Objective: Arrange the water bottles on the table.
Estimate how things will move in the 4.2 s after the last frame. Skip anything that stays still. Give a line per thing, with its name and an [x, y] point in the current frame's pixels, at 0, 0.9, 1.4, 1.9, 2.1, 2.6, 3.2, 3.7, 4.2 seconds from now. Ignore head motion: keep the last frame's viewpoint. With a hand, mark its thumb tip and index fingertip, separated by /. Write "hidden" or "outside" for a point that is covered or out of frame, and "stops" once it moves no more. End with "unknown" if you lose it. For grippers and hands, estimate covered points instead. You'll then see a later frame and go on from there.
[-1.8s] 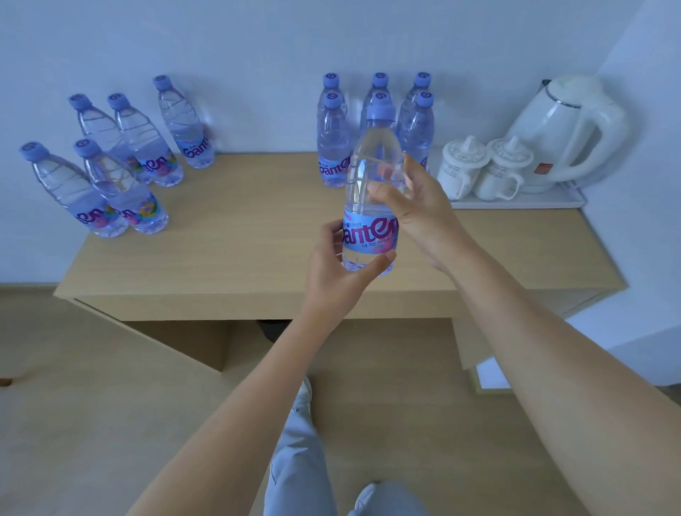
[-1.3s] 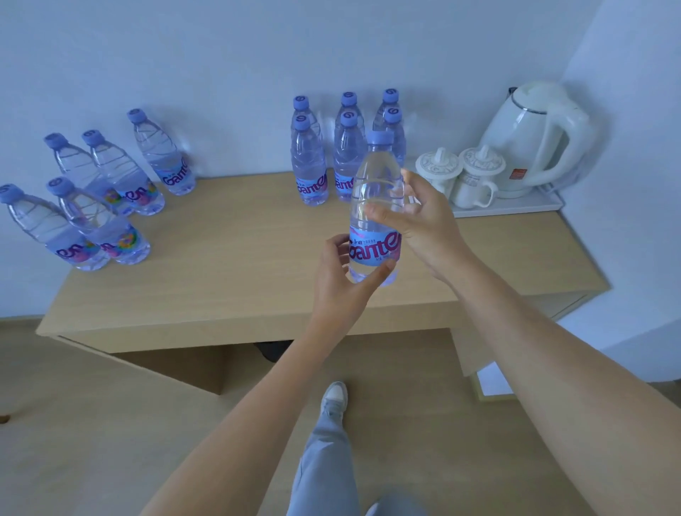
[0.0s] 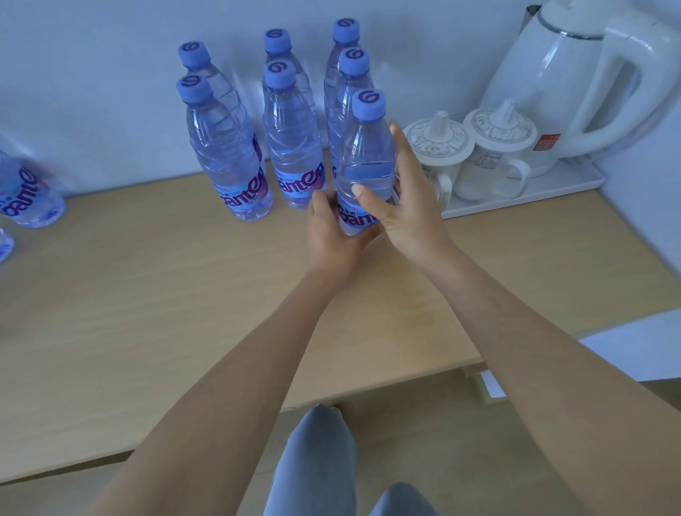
clear water bottle with blue cap: outside outside outside outside outside outside [52, 263] [163, 252] [252, 283]
left hand: [380, 226]/[340, 206] [312, 270]/[248, 234] outside outside outside outside [93, 348]/[49, 292] [185, 371]/[144, 278] [312, 390]/[256, 323]
right hand: [356, 184]/[395, 131] [293, 227]/[364, 158] outside outside outside outside outside/[7, 229] [78, 227]/[98, 170] [191, 268]/[207, 218]

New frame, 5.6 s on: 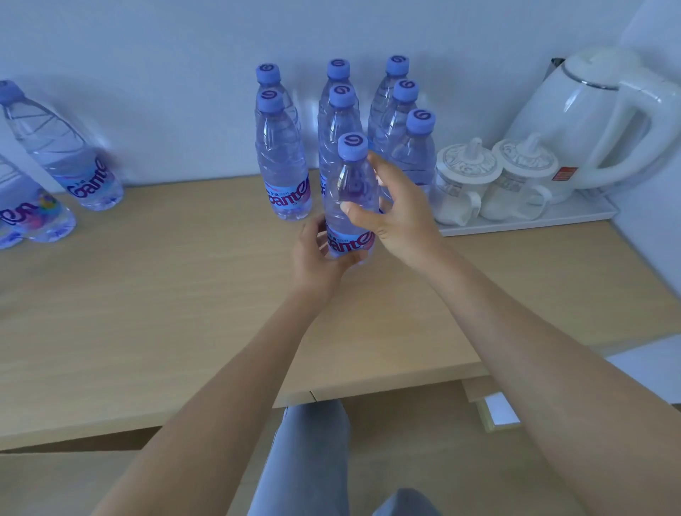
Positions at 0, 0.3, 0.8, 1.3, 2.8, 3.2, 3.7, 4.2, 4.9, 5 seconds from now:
clear water bottle with blue cap: [352, 198] [348, 185] [349, 185] [356, 183] stops
clear water bottle with blue cap: outside outside outside outside outside outside [136, 156] [205, 163] [274, 208] [279, 209]
left hand: [364, 253]/[339, 222] [359, 243]/[336, 214] [358, 245]/[309, 199] [204, 324]/[149, 289] outside outside/[5, 229] [159, 233]/[111, 190] [213, 239]/[199, 208] [283, 273]/[269, 237] [285, 269]/[273, 232]
right hand: [348, 205]/[361, 160] [342, 191]/[363, 146] [335, 187]/[377, 139] [192, 233]/[229, 186] outside outside [71, 101]/[121, 80] [154, 113]/[180, 98] [249, 200]/[262, 166] [251, 202]/[268, 179]

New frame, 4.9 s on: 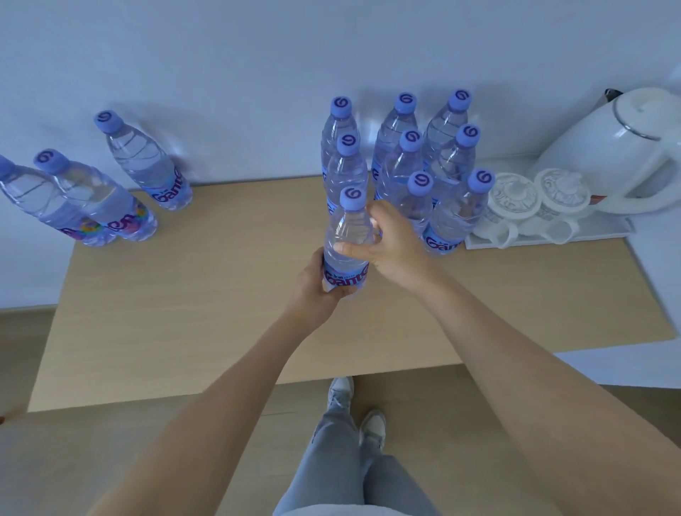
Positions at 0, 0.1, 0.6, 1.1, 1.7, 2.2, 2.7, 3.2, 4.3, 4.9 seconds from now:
clear water bottle with blue cap: [349, 239] [350, 236] [348, 218] stops
clear water bottle with blue cap: [99, 198] [99, 198] [99, 198] [99, 198] [99, 198] [99, 198] [99, 198] [99, 198] [146, 213] [275, 234]
left hand: [351, 288]/[337, 254] [350, 282]/[338, 248] [351, 257]/[336, 225] [370, 281]/[347, 266] [409, 242]/[384, 213] [399, 282]/[363, 255] [189, 304]/[155, 291] [78, 247]/[47, 228] [144, 273]/[148, 243] [286, 303]/[255, 269]
right hand: [337, 243]/[353, 222] [336, 242]/[350, 223] [334, 227]/[349, 192] [399, 220]/[416, 193] [405, 226]/[431, 188] [398, 254]/[425, 222] [191, 271]/[217, 222] [48, 199]/[74, 152] [98, 185]/[119, 169] [247, 221]/[271, 198]

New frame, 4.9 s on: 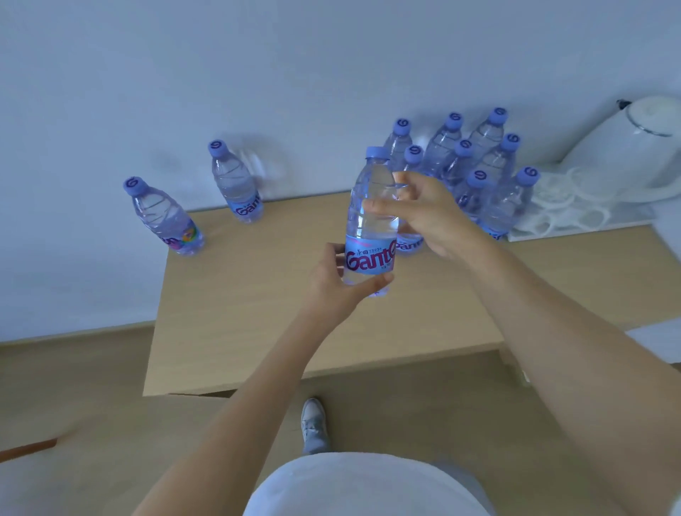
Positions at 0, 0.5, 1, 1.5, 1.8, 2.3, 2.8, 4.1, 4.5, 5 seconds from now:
clear water bottle with blue cap: [372, 221] [512, 266] [516, 254] [506, 234] [509, 234] [523, 239] stops
clear water bottle with blue cap: [165, 217] [165, 217] [165, 217] [165, 217] [165, 217] [165, 217] [165, 217] [165, 216] [189, 208] [271, 208]
left hand: [389, 273]/[354, 251] [524, 313]/[488, 294] [515, 293]/[491, 274] [503, 271]/[479, 249] [507, 270]/[483, 250] [505, 292]/[461, 268] [398, 311]/[354, 296] [156, 248]/[127, 241] [206, 253]/[180, 224] [299, 263]/[280, 251]
right hand: [363, 206]/[373, 191] [531, 271]/[543, 247] [532, 268]/[531, 236] [515, 251]/[526, 212] [518, 249]/[527, 207] [577, 245]/[602, 202] [403, 279]/[406, 226] [142, 228]/[156, 196] [167, 204]/[165, 182] [239, 200]/[242, 187]

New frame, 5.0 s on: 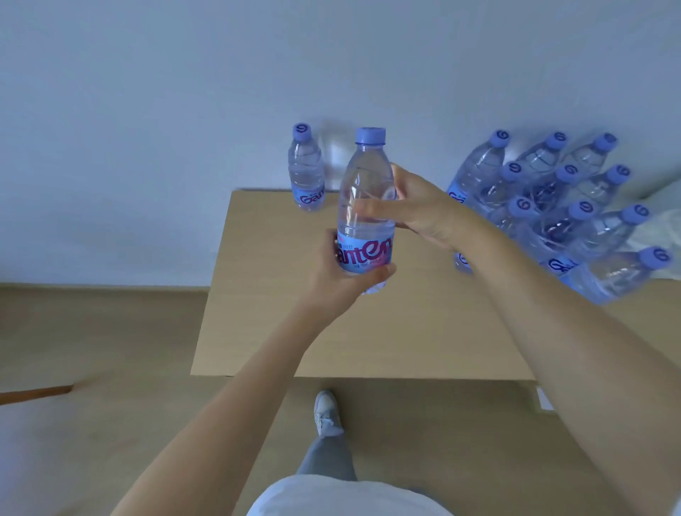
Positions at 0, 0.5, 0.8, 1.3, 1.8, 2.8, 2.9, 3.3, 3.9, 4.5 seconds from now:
clear water bottle with blue cap: [366, 211] [561, 293] [627, 334] [576, 320] [547, 293] [548, 268] [554, 272] [560, 268] stops
left hand: [388, 274]/[362, 255] [598, 390]/[531, 327] [648, 433]/[590, 370] [580, 382]/[548, 343] [544, 340]/[516, 304] [542, 310]/[520, 276] [550, 316]/[511, 271] [525, 349]/[483, 309] [332, 257]/[297, 232] [315, 202]/[291, 183]
right hand: [351, 203]/[348, 186] [590, 320]/[580, 258] [672, 372]/[648, 309] [593, 339]/[619, 316] [554, 315]/[580, 285] [550, 285]/[596, 248] [559, 291]/[600, 255] [559, 322]/[586, 283] [330, 208]/[350, 177] [290, 167]/[310, 143]

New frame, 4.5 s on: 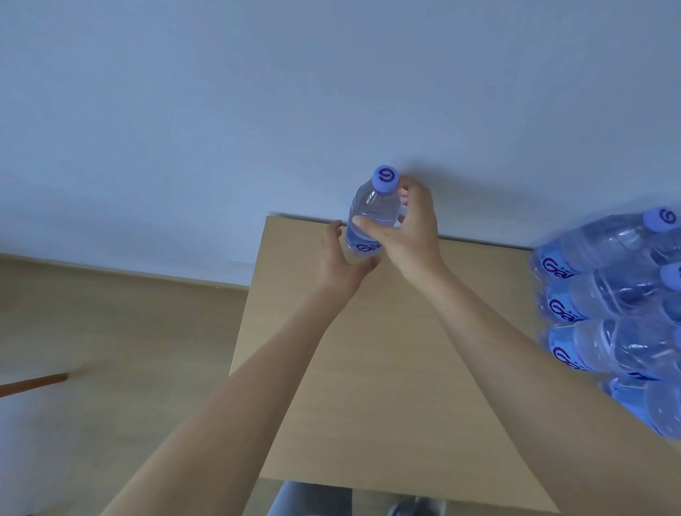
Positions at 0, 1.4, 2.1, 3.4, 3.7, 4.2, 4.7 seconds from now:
clear water bottle with blue cap: [372, 212] [591, 438] [680, 484] [628, 400] [629, 401] [610, 391] [613, 393]
left hand: [379, 258]/[347, 225] outside/[571, 450] outside/[643, 486] [619, 441]/[584, 386] [618, 443]/[584, 386] [621, 446]/[588, 378] [625, 438]/[597, 384]
right hand: [358, 219]/[387, 186] [586, 439]/[631, 405] outside [634, 430]/[676, 391] [636, 430]/outside outside outside

